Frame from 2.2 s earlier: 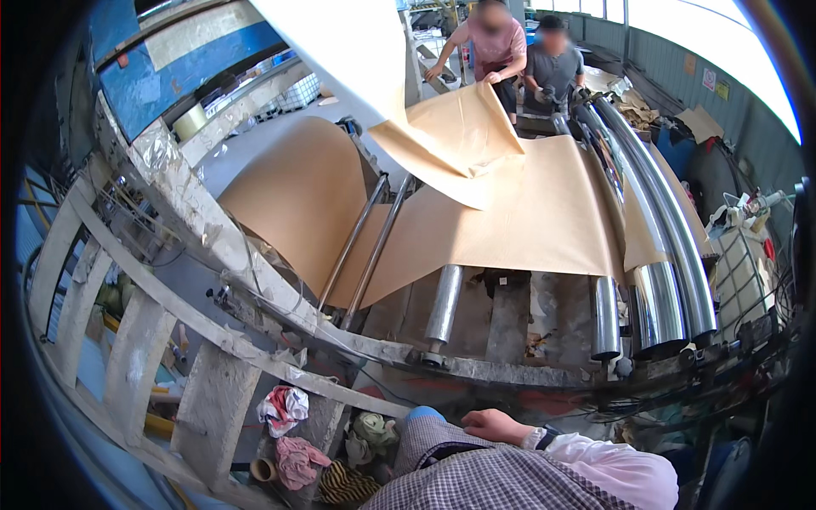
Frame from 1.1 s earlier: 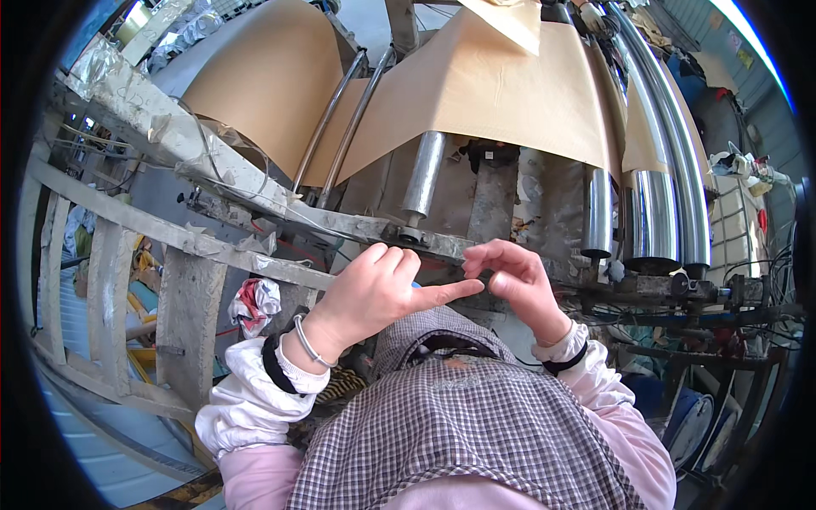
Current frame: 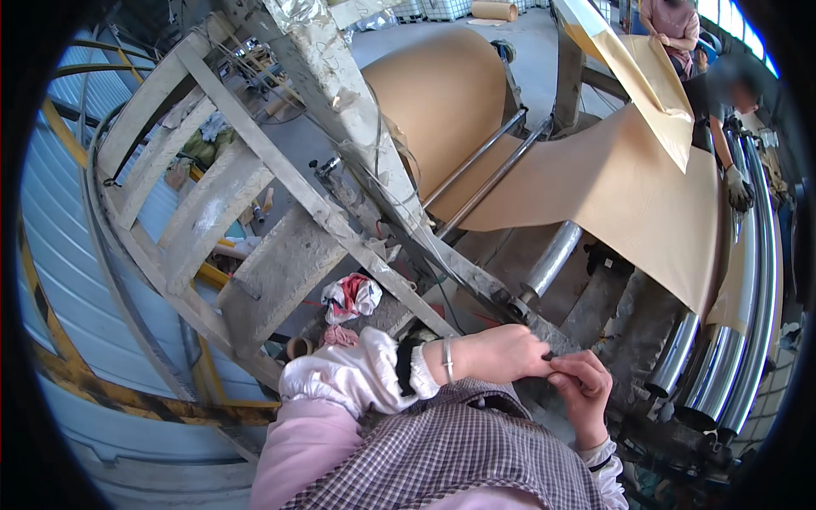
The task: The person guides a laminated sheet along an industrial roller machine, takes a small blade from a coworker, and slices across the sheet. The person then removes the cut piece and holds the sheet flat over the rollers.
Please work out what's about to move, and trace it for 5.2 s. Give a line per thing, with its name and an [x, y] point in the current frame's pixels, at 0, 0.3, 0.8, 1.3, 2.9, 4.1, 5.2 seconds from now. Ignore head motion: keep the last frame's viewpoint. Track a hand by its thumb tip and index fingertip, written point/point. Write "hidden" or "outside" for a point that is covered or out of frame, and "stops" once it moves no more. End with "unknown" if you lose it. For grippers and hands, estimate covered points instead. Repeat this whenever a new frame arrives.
left hand: [534, 370]/[538, 368] [336, 195]/[321, 194] [299, 190]/[296, 204] [307, 188]/[302, 200] [372, 46]/[333, 61] [641, 257]/[638, 253] unknown
right hand: [555, 377]/[557, 368] [582, 344]/[584, 342] [565, 419]/[567, 416] [599, 472]/[602, 468] [710, 330]/[706, 333] [704, 322]/[702, 329] [685, 338]/[687, 340]

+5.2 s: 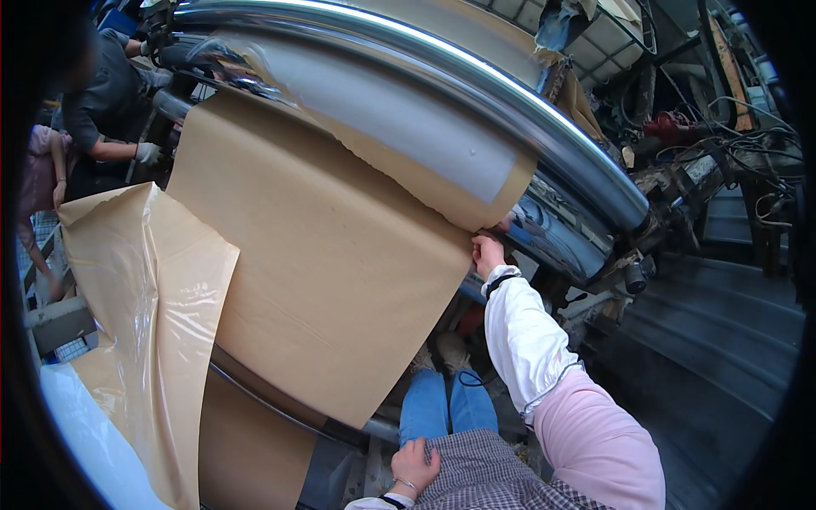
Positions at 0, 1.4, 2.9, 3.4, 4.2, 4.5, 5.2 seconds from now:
brown laminated paper sheet: [395, 140] [398, 155] [417, 170] stops
right hand: [474, 238]/[476, 235] [492, 234]/[496, 240] [480, 231]/[479, 232] [476, 227]/[474, 227] [479, 230]/[475, 228] [475, 229]/[472, 226] [479, 230]/[479, 230]

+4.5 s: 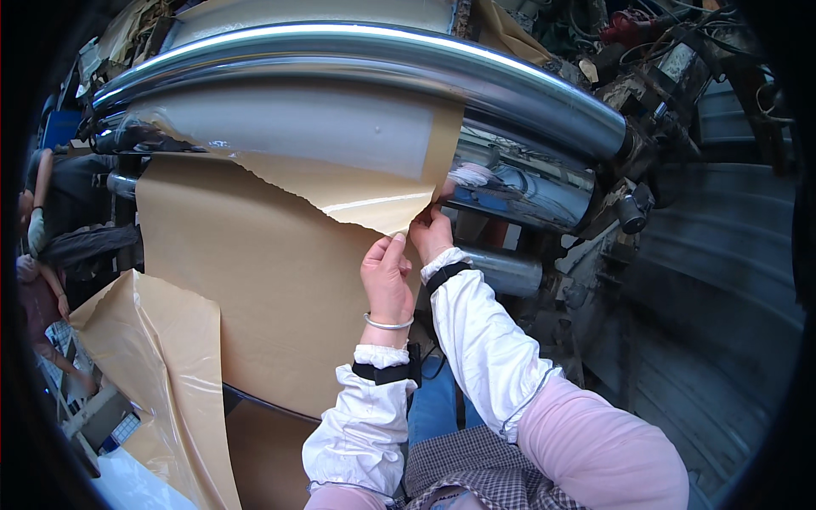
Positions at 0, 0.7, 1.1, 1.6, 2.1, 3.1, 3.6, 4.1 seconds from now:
brown laminated paper sheet: [342, 168] [340, 169] [342, 168] [341, 169] [338, 171] [340, 170] [319, 152] [274, 123]
left hand: [400, 237]/[399, 239] [405, 236]/[403, 240] [404, 236]/[405, 239] [406, 240]/[408, 244] [402, 245]/[403, 247] [417, 244]/[416, 245] [409, 224]/[408, 223] [407, 160]/[405, 164]
right hand: [434, 204]/[431, 201] [438, 203]/[438, 203] [432, 204]/[433, 204] [434, 207]/[433, 211] [432, 203]/[431, 204] [443, 223]/[441, 220] [448, 202]/[443, 200] [459, 152]/[460, 151]

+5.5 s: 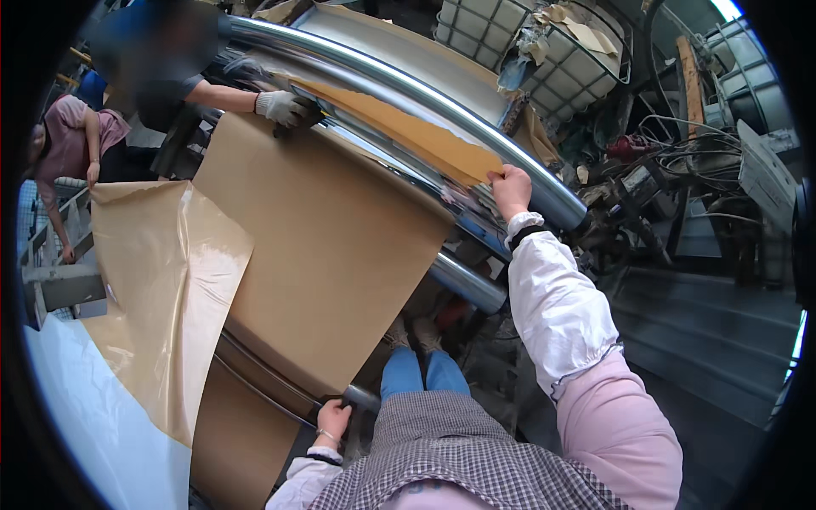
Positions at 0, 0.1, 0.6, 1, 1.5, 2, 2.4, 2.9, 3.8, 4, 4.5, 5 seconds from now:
brown laminated paper sheet: [408, 131] [404, 125] [403, 122] [393, 122] [392, 121] [393, 111] [396, 111] [394, 112] [391, 116] [387, 117] [386, 100] [383, 92]
left hand: [350, 408]/[340, 403] [340, 429]/[332, 425] [367, 448]/[363, 443] [364, 444]/[362, 442] [351, 439]/[350, 436] [351, 433]/[349, 430] [352, 434]/[351, 431] [355, 432]/[353, 429] [353, 433]/[352, 429] [353, 434]/[352, 430] [355, 428]/[353, 425] [358, 424]/[356, 421]
right hand: [489, 174]/[495, 175] [495, 171]/[498, 172] [494, 170]/[499, 171] [498, 173]/[500, 172] [498, 174]/[501, 173] [502, 170]/[503, 171] [500, 172]/[502, 171] [497, 173]/[501, 172] [497, 173]/[501, 173] [497, 171]/[501, 170] [509, 168]/[511, 169] [511, 168]/[513, 166]

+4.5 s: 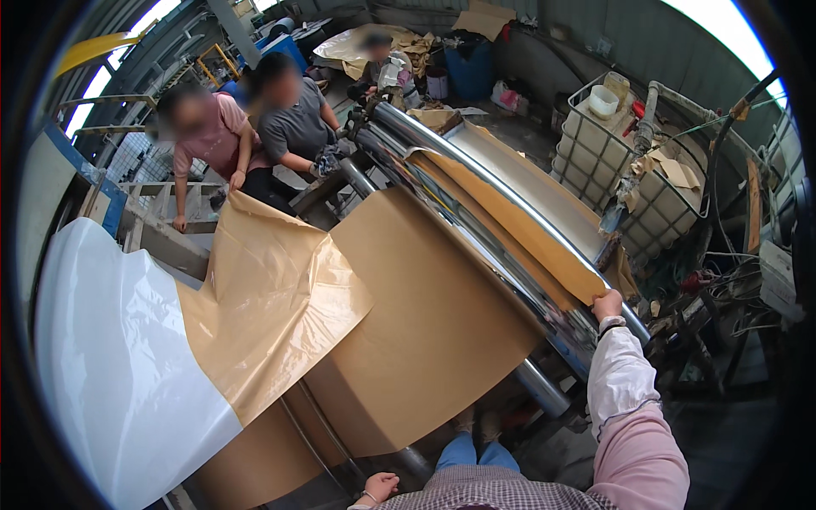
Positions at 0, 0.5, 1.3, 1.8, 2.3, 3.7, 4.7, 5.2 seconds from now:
brown laminated paper sheet: [516, 227] [516, 220] [500, 229] [507, 245] [509, 251] [502, 249] [494, 241] [487, 238]
left hand: [399, 478]/[397, 476] [405, 475]/[403, 473] [444, 372]/[442, 372] [513, 273]/[509, 285] [513, 271]/[509, 287] [497, 291]/[493, 293] [503, 285]/[499, 289] [497, 287]/[495, 292]
right hand: [596, 296]/[597, 298] [597, 297]/[599, 295] [570, 329]/[571, 331] [565, 335]/[566, 339] [556, 345]/[557, 347] [558, 348]/[557, 349] [569, 341]/[569, 341] [570, 342]/[570, 343]

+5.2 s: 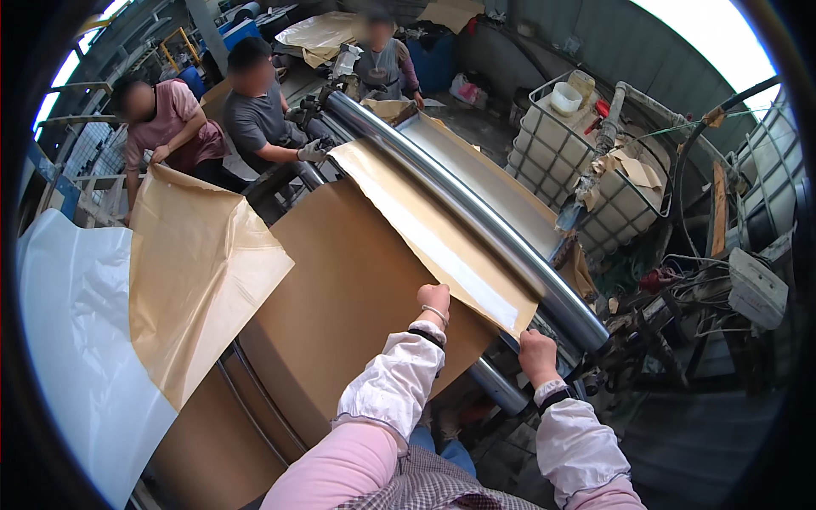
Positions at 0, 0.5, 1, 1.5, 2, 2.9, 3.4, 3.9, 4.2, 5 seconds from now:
brown laminated paper sheet: [436, 236] [425, 244] [414, 244] [412, 248] [404, 252] [400, 268] [408, 264] stops
left hand: [446, 286]/[444, 291] [436, 288]/[433, 295] [399, 292]/[412, 301] [432, 308]/[443, 308] [445, 307]/[446, 312] [389, 343]/[389, 355] [389, 339]/[392, 347] [392, 342]/[392, 352] stops
right hand: [526, 344]/[525, 345] [519, 348]/[521, 351] [510, 350]/[520, 354] [528, 334]/[531, 336] [526, 342]/[529, 344] [507, 360]/[506, 367] [485, 316]/[484, 314] [486, 294]/[487, 288] [496, 278]/[496, 273] [501, 270]/[503, 266]

